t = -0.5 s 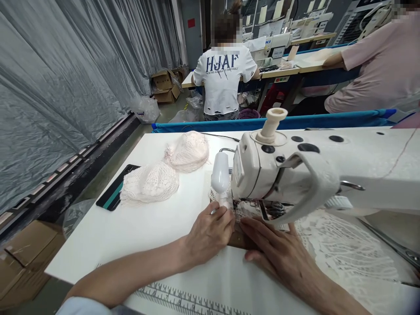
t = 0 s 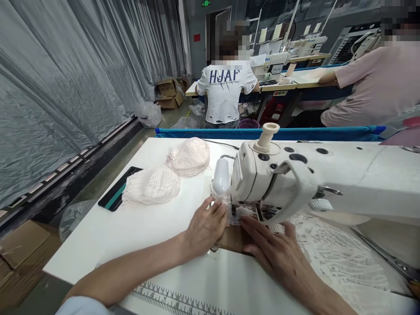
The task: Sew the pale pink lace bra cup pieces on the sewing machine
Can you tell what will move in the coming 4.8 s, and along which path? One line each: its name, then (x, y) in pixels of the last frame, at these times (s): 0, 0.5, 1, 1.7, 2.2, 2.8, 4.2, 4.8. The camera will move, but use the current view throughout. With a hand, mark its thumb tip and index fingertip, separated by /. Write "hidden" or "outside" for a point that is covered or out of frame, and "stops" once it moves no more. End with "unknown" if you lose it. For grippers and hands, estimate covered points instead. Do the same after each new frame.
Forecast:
sheer pale pink lace bra cup piece: (223, 204) (213, 215) (198, 273) (200, 259) (199, 259) (201, 254) (206, 200) (202, 189)
left hand: (228, 218)/(229, 214) (204, 243)/(212, 249) (215, 241)/(244, 243) (217, 222)/(221, 217) (219, 222)/(221, 216) (217, 216)/(222, 206) (226, 224)/(232, 228) (227, 215)/(232, 214)
right hand: (248, 242)/(241, 223) (239, 249)/(239, 231) (250, 268)/(232, 264) (247, 252)/(233, 248) (246, 251)/(233, 248) (246, 254)/(233, 250) (244, 247)/(236, 231) (244, 245)/(236, 229)

